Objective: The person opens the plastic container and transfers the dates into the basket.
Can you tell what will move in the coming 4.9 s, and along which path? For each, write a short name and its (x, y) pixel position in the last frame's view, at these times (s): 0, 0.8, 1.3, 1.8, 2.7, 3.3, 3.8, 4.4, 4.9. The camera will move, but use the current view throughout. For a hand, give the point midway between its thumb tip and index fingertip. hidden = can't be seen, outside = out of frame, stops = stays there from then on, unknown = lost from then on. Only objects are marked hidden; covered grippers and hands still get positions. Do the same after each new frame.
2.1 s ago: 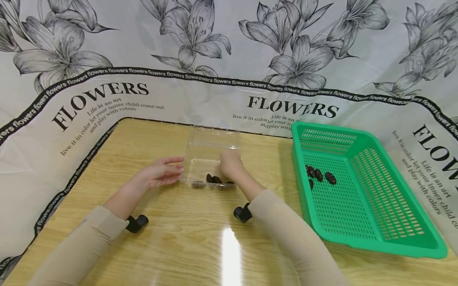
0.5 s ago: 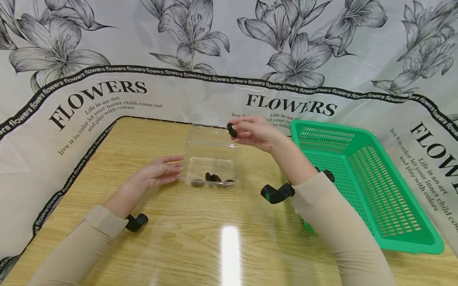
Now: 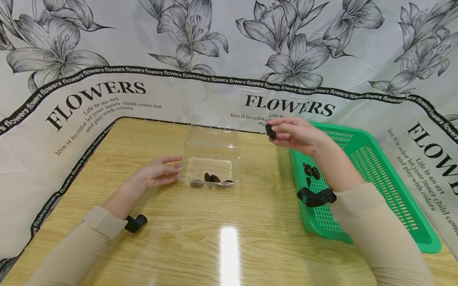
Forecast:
dark brown date: (270, 131) (310, 157) (323, 166) (340, 175) (335, 178) stops
right hand: (277, 128) (316, 152) (325, 160) (341, 169) (339, 165) (313, 144) (277, 134) (232, 159) (219, 178)

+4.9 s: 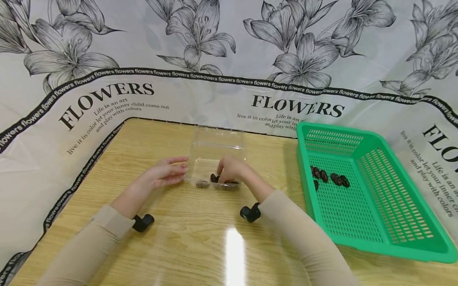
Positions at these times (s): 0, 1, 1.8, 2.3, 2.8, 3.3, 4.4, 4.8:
dark brown date: (220, 180) (217, 175) (230, 156) (249, 148) (273, 146) (307, 151) (329, 183) (324, 186)
right hand: (225, 179) (223, 175) (236, 153) (255, 145) (279, 144) (313, 148) (333, 180) (328, 184)

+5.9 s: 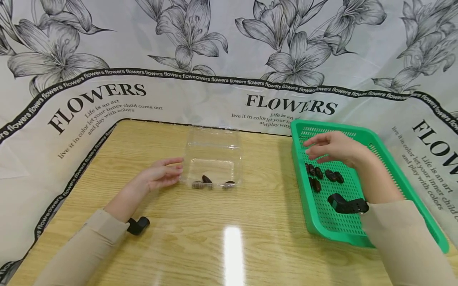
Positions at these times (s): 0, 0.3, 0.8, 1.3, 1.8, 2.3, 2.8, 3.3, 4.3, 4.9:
dark brown date: (228, 184) (228, 184) (228, 184) (228, 184) (226, 182) (220, 178) (213, 163) (221, 147) (267, 135) (296, 145)
right hand: (310, 150) (276, 151) (233, 170) (232, 179) (225, 178) (223, 177) (218, 159) (227, 142) (272, 129) (302, 140)

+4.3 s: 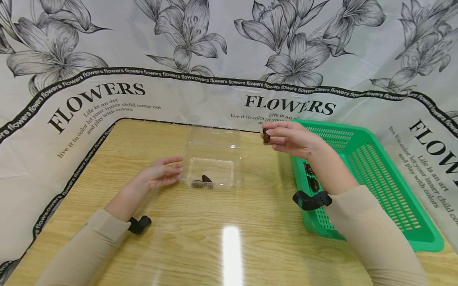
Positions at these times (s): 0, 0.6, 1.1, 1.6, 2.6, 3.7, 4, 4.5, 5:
dark brown date: (266, 136) (295, 145) (315, 163) (326, 177) (324, 190) (324, 186) stops
right hand: (271, 130) (300, 141) (321, 158) (326, 172) (330, 182) (277, 142) (260, 148) (233, 159) (218, 168)

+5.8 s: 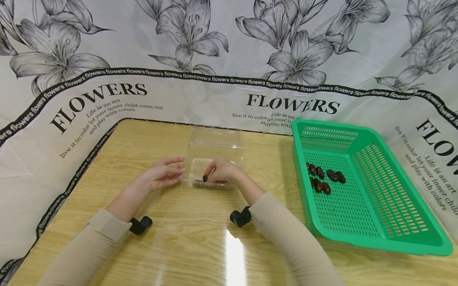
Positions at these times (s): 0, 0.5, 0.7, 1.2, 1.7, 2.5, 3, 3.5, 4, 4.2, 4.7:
dark brown date: (206, 178) (206, 173) (206, 167) (217, 151) (257, 139) (326, 150) (336, 171) (333, 186) (334, 188) stops
right hand: (215, 179) (213, 172) (213, 164) (225, 148) (263, 134) (332, 146) (339, 167) (337, 181) (340, 183) (340, 182) (333, 170)

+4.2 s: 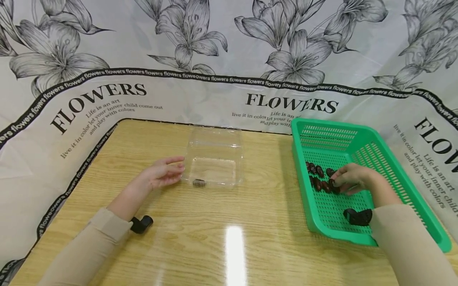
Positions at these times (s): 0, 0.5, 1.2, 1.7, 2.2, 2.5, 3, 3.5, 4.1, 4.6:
right hand: (339, 181) (332, 168) (298, 143) (271, 142) (242, 151) (228, 160) (212, 174) (205, 179) (204, 178) (203, 173)

